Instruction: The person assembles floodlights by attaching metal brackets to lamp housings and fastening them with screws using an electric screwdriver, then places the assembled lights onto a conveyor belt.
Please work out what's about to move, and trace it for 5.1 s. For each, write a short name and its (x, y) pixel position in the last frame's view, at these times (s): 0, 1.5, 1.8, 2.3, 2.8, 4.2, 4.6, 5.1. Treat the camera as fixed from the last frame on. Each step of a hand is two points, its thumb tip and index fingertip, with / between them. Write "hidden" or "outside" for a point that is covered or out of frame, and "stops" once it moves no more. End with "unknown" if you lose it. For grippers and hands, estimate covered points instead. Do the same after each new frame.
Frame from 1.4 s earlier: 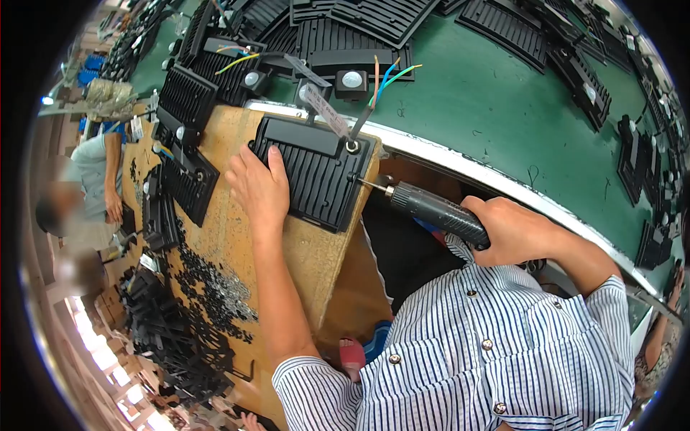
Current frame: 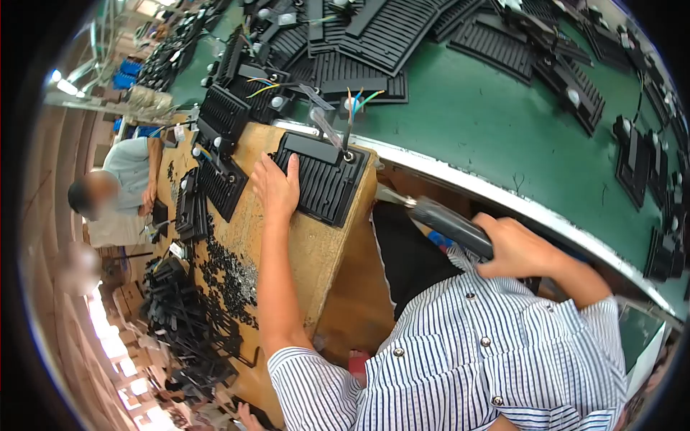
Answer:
black electric screwdriver: (448, 225) (539, 167) (541, 167) (527, 185) (455, 245) (446, 241) (461, 227) (435, 238)
small black screw: hidden hidden hidden hidden (381, 211) (374, 213) (371, 210) (368, 206)
left hand: (292, 158)/(261, 155) (246, 182)/(233, 166) (230, 269)/(226, 263) (239, 259)/(236, 256) (373, 210)/(385, 204) (364, 210)/(377, 200) (256, 252)/(253, 249) (238, 243)/(234, 242)
right hand: (484, 265)/(480, 232) (535, 213)/(538, 191) (535, 212)/(537, 187) (519, 232)/(527, 207) (486, 282)/(477, 250) (470, 275)/(461, 245) (480, 267)/(477, 237) (465, 274)/(457, 242)

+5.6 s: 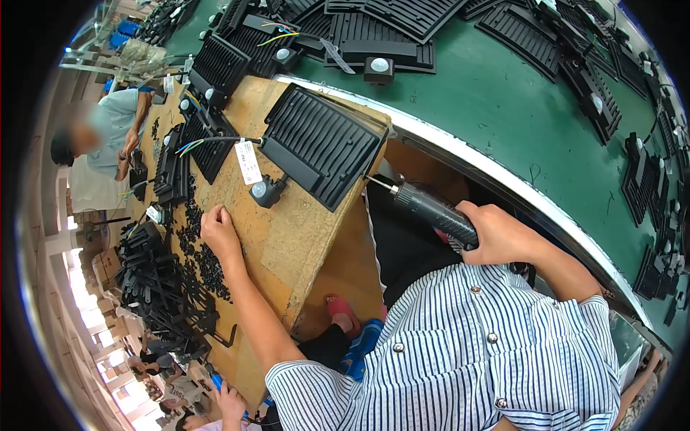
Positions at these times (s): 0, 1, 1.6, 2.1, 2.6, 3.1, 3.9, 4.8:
black electric screwdriver: (434, 213) (436, 211) (449, 192) (447, 194) (444, 194) (442, 194) (440, 197) (448, 199)
black floodlight with sensor: (319, 145) (319, 145) (328, 127) stops
small black screw: (368, 177) (370, 176) (377, 150) (374, 151) (367, 156) (364, 156) (367, 158) (363, 153)
left hand: (221, 212)/(219, 207) (241, 210)/(237, 209) (365, 146)/(362, 148) (359, 153)/(362, 144) (338, 154)/(344, 125) stops
right hand: (468, 253)/(460, 216) (471, 250)/(462, 215) (481, 233)/(472, 199) (480, 233)/(467, 200) (477, 231)/(463, 198) (477, 230)/(464, 198) (473, 236)/(463, 216) (481, 238)/(463, 228)

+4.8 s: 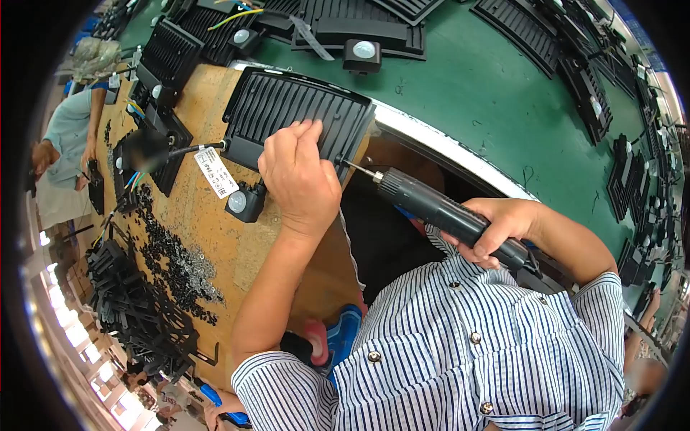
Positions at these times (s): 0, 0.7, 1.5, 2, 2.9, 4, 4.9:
black electric screwdriver: (444, 214) (437, 144) (469, 215) (573, 67) outside (622, 310) (627, 255)
black floodlight with sensor: (296, 127) (324, 147) (337, 145) (135, 35) (160, 24) hidden hidden
black floodlight with sensor: hidden hidden hidden hidden hidden (632, 191) (621, 201)
left hand: (314, 157)/(317, 122) (383, 223)/(364, 187) (311, 223)/(337, 193) (96, 46)/(109, 40) (138, 24)/(128, 28) (613, 240)/(626, 233) (575, 218)/(587, 199)
right hand: (481, 260)/(459, 245) (427, 195)/(411, 146) (465, 298)/(447, 245) (583, 94)/(560, 88) outside/(472, 12) (609, 316)/(618, 300) (617, 264)/(618, 242)

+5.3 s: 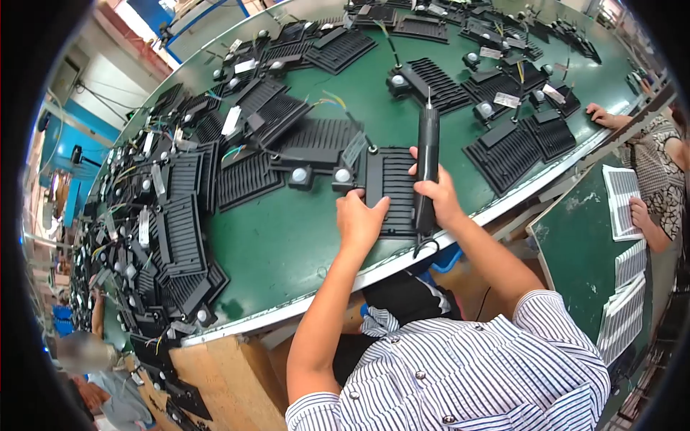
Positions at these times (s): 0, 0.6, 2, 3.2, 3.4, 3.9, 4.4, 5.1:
black electric screwdriver: (427, 167) (459, 170) (421, 192) (302, 300) (299, 300) hidden hidden (280, 282)
black floodlight with sensor: (397, 192) (393, 193) (228, 394) stops
bunch of black floodlights: (507, 153) (507, 153) (507, 153) (507, 153) (508, 152) hidden hidden (505, 102)
left hand: (385, 200)/(358, 192) (388, 197)/(358, 185) (242, 305)/(235, 295) (289, 283)/(296, 285) (289, 283)/(301, 278) unknown
right hand: (419, 186)/(412, 163) (459, 176)/(448, 162) (408, 208)/(403, 197) (533, 110)/(543, 115) (519, 83)/(512, 97) unknown

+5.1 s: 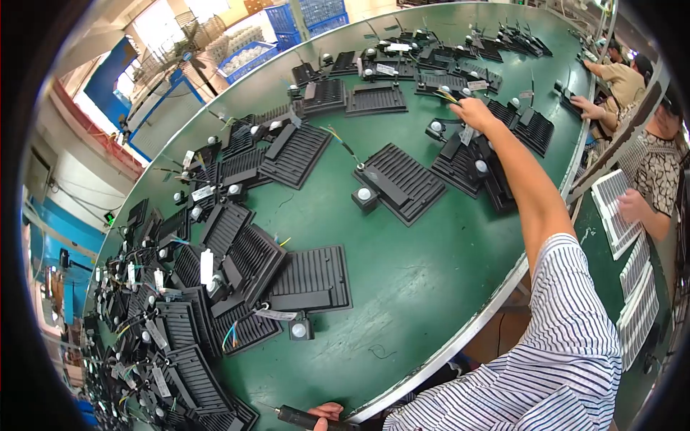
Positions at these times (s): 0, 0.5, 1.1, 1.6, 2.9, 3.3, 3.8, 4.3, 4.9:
black electric screwdriver: (309, 420) (320, 425) outside outside outside outside outside outside (322, 427)
bunch of black floodlights: (482, 167) (418, 191) (396, 197) outside hidden hidden hidden hidden hidden
left hand: (323, 417)/(327, 412) (328, 422)/(330, 417) (325, 427)/(328, 418) outside outside outside outside outside outside
right hand: (448, 106)/(459, 111) (347, 146)/(355, 135) (328, 161)/(330, 157) outside unknown

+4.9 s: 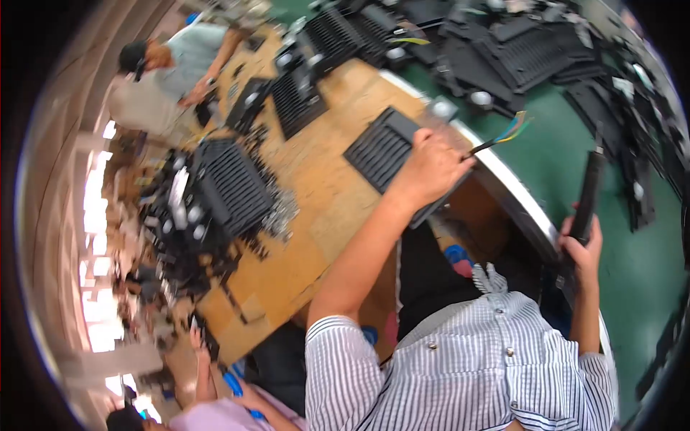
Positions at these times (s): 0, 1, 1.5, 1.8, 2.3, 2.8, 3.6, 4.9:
black electric screwdriver: (583, 215) (599, 247) (597, 240) (596, 241) (547, 221) (538, 213) (470, 177) (556, 239)
black floodlight with sensor: (401, 162) (412, 145) (412, 145) (412, 145) (412, 145) (414, 148) (406, 144) (408, 137)
black metal bracket: (232, 300) (232, 300) (244, 323) (313, 162) (367, 148) (367, 118) (386, 172) (378, 158)
left hand: (468, 169)/(454, 164) (249, 236)/(249, 233) (216, 324)/(208, 322) (332, 207)/(324, 202) (381, 158)/(359, 145) (417, 135)/(393, 110) (361, 121)/(357, 109) (275, 194)/(271, 181)
right hand: (566, 235)/(576, 202) (578, 272)/(595, 224) (576, 266)/(590, 225) (572, 270)/(588, 224) (526, 266)/(536, 223) (522, 263)/(527, 222) (463, 229)/(463, 185) (536, 282)/(540, 236)

